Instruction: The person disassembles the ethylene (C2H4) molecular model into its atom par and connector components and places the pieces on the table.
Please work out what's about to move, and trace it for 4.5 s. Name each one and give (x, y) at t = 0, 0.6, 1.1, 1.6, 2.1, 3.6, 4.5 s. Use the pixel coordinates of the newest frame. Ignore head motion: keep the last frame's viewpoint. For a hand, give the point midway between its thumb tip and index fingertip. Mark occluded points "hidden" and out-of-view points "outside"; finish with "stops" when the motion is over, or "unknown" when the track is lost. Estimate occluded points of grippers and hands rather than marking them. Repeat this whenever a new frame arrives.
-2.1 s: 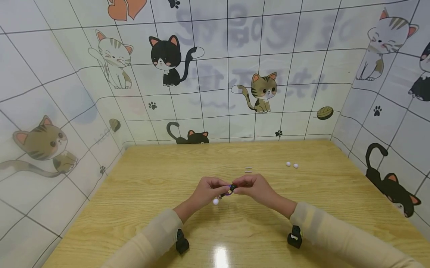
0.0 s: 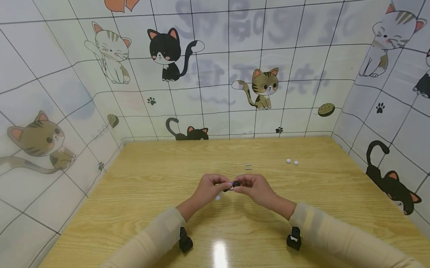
purple connector: (231, 184) (231, 183) (230, 182) (231, 183) (232, 183) (226, 176) (220, 182)

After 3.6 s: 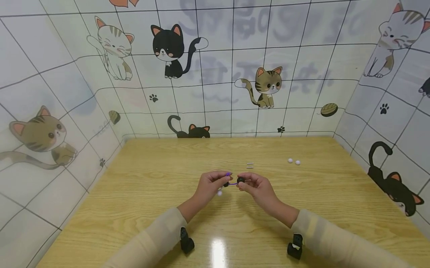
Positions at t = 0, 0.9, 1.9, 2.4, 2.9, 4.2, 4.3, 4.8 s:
left hand: (233, 177) (240, 185) (240, 187) (240, 188) (239, 185) stops

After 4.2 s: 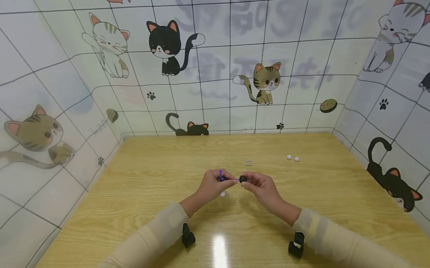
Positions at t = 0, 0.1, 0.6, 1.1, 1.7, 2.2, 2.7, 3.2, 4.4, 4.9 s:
black atom ball: (243, 179) (243, 179) (243, 179) (253, 174) (264, 169) (274, 167) (276, 168) (282, 168) (296, 172) (295, 172)
molecule model piece (black atom with two white atoms): (222, 179) (222, 179) (222, 180) (206, 179) (211, 180) (214, 180) (216, 180) (220, 182) (222, 182) (224, 182)
purple connector: (220, 173) (220, 173) (220, 174) (203, 174) (210, 174) (213, 174) (213, 175) (218, 177) stops
purple connector: (234, 179) (235, 179) (234, 180) (219, 178) (224, 180) (226, 179) (227, 178) (232, 184) stops
left hand: (239, 181) (239, 181) (239, 182) (224, 180) (226, 182) (229, 181) (230, 180) (232, 186) stops

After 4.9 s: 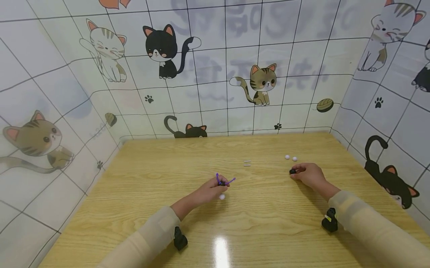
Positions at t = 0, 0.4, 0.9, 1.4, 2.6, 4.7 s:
molecule model piece (black atom with two white atoms): (222, 183) (224, 186) (227, 186) (228, 187) (228, 189) (214, 182)
purple connector: (218, 178) (221, 180) (226, 180) (232, 181) (236, 187) hidden
purple connector: (231, 182) (232, 182) (235, 184) (236, 187) (234, 193) (218, 180)
left hand: (231, 187) (231, 187) (233, 189) (234, 190) (234, 191) (221, 184)
right hand: (295, 173) (295, 173) (297, 172) (293, 167) (242, 185) unknown

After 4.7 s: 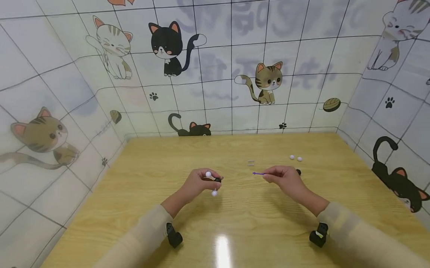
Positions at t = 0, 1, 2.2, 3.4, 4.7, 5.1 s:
molecule model piece (black atom with two white atoms): (218, 180) (221, 183) (222, 185) (224, 184) stops
purple connector: (222, 179) (227, 180) (230, 181) (233, 182) (236, 186) (236, 185)
left hand: (224, 183) (227, 185) (229, 188) (231, 187) stops

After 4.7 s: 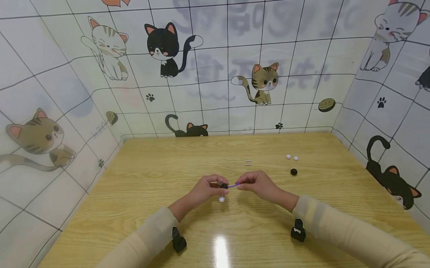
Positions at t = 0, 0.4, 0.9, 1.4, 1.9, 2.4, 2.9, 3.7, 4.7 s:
purple connector: (233, 186) (233, 186) (234, 186) (236, 183) (249, 179) (247, 183) stops
right hand: (239, 186) (239, 186) (240, 186) (247, 184) (256, 181) (253, 183) (252, 184) (252, 186) (249, 182)

